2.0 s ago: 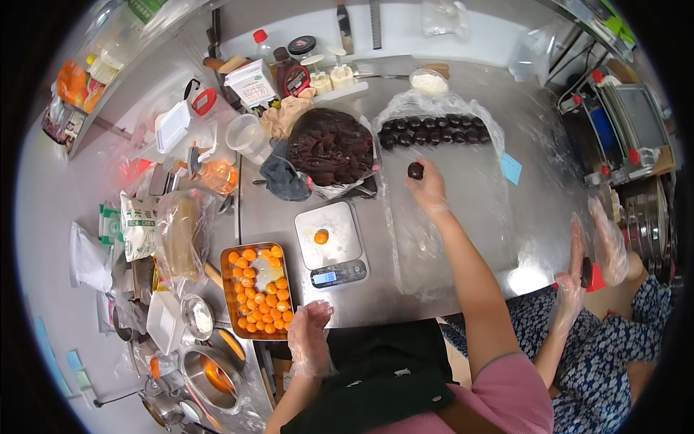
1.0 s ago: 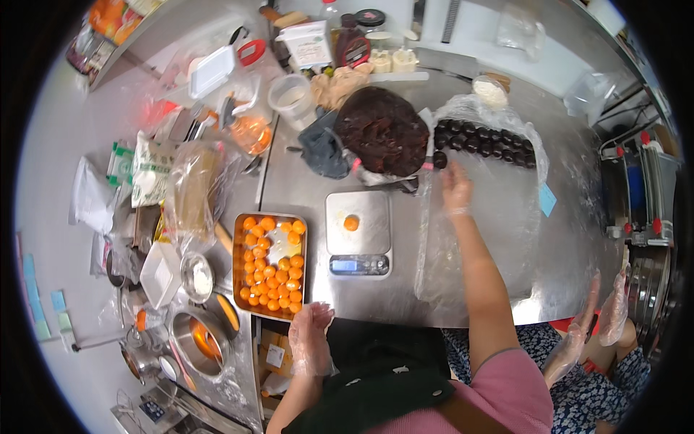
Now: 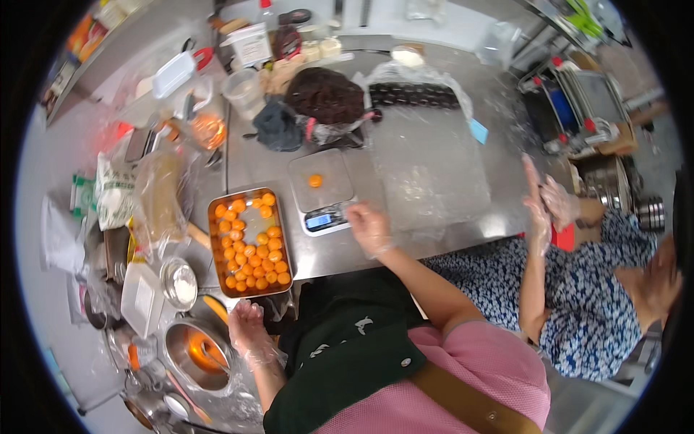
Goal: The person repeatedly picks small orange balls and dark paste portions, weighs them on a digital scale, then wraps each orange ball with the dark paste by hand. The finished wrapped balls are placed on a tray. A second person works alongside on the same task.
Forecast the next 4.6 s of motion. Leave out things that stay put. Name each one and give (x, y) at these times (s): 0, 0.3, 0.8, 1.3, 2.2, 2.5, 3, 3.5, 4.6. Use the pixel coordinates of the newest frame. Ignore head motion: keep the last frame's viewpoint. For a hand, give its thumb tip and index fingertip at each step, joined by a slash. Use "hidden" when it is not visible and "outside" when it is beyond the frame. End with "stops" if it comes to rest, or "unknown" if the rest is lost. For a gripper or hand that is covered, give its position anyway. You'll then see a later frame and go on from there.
small orange ball: hidden hidden hidden hidden hidden (246, 223) (339, 250) (346, 237) (332, 211)
left hand: (232, 308)/(243, 302) (233, 303)/(243, 294) (242, 325)/(248, 318) (242, 348)/(248, 343) (238, 348)/(243, 343) (240, 332)/(246, 328) (261, 288)/(269, 285) (290, 218)/(292, 218) (278, 234)/(272, 230)
right hand: (352, 214)/(353, 211) (338, 238)/(338, 235) (294, 172)/(290, 171) (234, 205)/(231, 200) (239, 215)/(238, 205) (247, 228)/(245, 215) (334, 254)/(337, 244) (341, 241)/(345, 233) (326, 214)/(335, 206)

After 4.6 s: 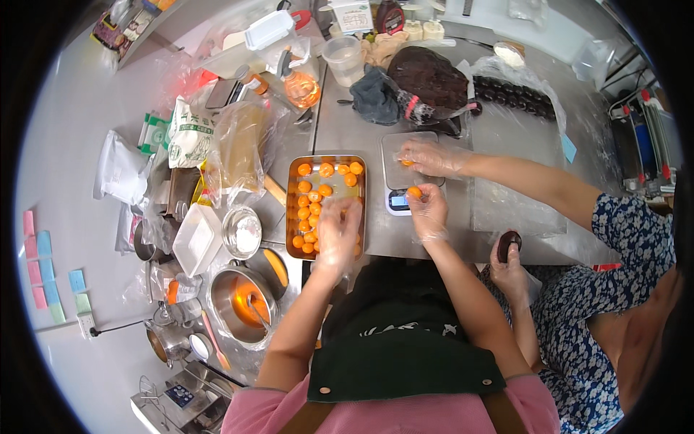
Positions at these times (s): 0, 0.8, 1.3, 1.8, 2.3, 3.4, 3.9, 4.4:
small orange ball: (414, 193) (412, 162) stops
dark paste portion: hidden hidden hidden hidden hidden hidden (464, 79) (440, 158)
left hand: (358, 208)/(351, 202) (339, 268)/(337, 263) (340, 265)/(338, 262) (342, 271)/(341, 268) (343, 270)/(342, 267) (342, 284)/(343, 281) (342, 290)/(342, 287) (347, 280)/(348, 278)
right hand: (407, 196)/(417, 189) (410, 164)/(417, 155) (465, 113)/(470, 107) (448, 105)/(457, 89) (450, 99)/(453, 88) (460, 94)/(455, 88) (466, 85)/(468, 80) (445, 160)/(441, 148)

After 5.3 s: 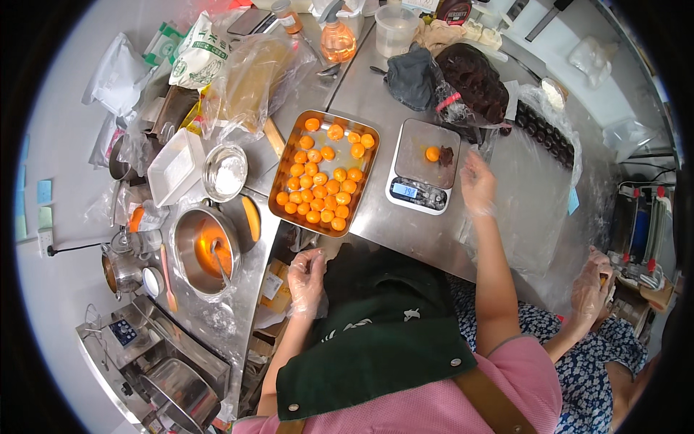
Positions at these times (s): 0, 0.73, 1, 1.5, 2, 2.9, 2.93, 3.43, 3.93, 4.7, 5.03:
left hand: (322, 255)/(322, 253) (323, 254)/(323, 252) (323, 256)/(323, 254) (321, 255)/(322, 252) (329, 253)/(329, 251) (322, 259)/(322, 257) (322, 259)/(322, 257) (324, 258)/(325, 256) (324, 259)/(325, 257) (329, 259)/(329, 257) (348, 241)/(348, 237)
right hand: (463, 169)/(470, 151) (504, 104)/(507, 97) (481, 102)/(490, 97) (486, 98)/(488, 95) (473, 149)/(474, 141) (453, 163)/(454, 147) (455, 162)/(456, 147) (478, 162)/(480, 151) (511, 106)/(508, 103) (479, 146)/(479, 138) (453, 162)/(452, 143)

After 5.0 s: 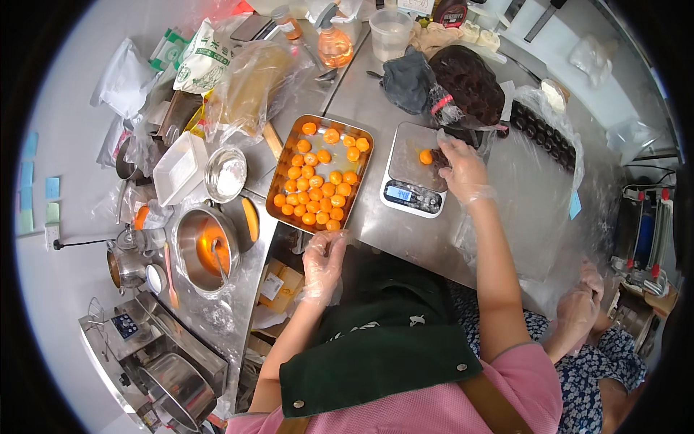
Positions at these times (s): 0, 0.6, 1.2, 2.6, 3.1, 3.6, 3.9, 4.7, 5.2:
left hand: (340, 243)/(340, 239) (345, 257)/(344, 254) (340, 258)/(340, 255) (333, 261)/(332, 256) (334, 262)/(334, 260) (384, 199)/(384, 191) (449, 150)/(459, 135) (477, 96)/(486, 95) (437, 87)/(451, 75)
right hand: (448, 165)/(446, 146) (498, 113)/(496, 111) (498, 118)/(499, 115) (463, 162)/(464, 157) (440, 163)/(447, 153) (450, 151)/(450, 150) (458, 149)/(454, 145) (494, 138)/(492, 136) (440, 162)/(440, 161)

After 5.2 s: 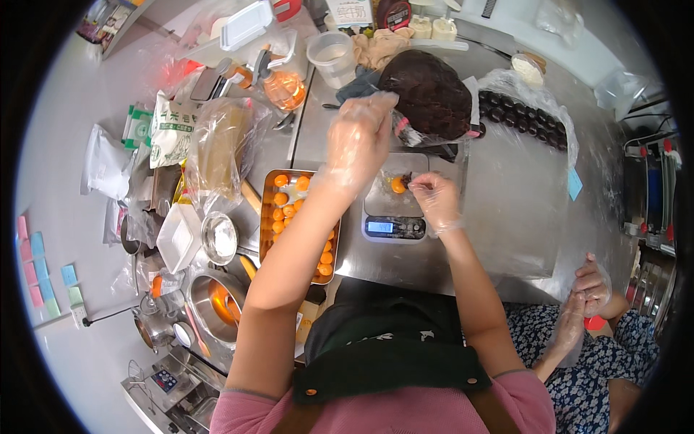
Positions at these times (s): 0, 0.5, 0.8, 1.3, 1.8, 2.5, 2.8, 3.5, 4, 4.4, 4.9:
dark paste portion: (409, 182) (409, 182) (409, 182) (409, 182) (423, 173) hidden hidden hidden (374, 338) hidden hidden
left hand: (382, 117)/(394, 99) (300, 235)/(300, 224) (279, 273)/(279, 264) (280, 281)/(281, 272) (302, 283)/(302, 276) (322, 252)/(347, 223) (310, 286)/(332, 252) (271, 232)/(276, 265) (345, 359)/(361, 283) (271, 350)/(295, 290) (290, 300)/(337, 255)
right hand: (414, 184)/(414, 183) (438, 186)/(440, 180) (451, 216)/(452, 211) (430, 200)/(431, 184) (420, 180)/(419, 163) (336, 264)/(340, 224) (305, 289)/(298, 248) (391, 312)/(390, 298) (410, 293)/(372, 265) (399, 287)/(388, 306) (295, 323)/(281, 284)

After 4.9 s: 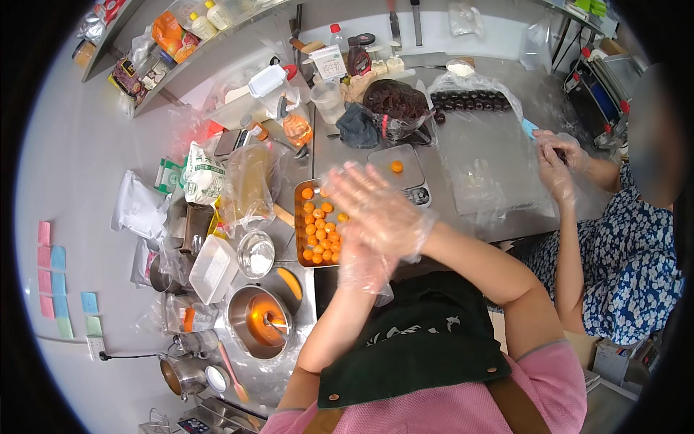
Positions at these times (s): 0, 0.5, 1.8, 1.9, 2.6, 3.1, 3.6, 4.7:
left hand: (334, 217)/(362, 185) (322, 223)/(354, 186) (328, 207)/(362, 180) (324, 202)/(361, 173) (342, 218)/(370, 186) (327, 223)/(351, 185) (325, 218)/(352, 185) (325, 225)/(348, 192)
right hand: (342, 242)/(326, 198) (337, 264)/(311, 221) (350, 239)/(327, 193) (357, 242)/(336, 201) (343, 257)/(325, 213) (338, 270)/(310, 231) (340, 262)/(312, 225) (335, 251)/(311, 211)

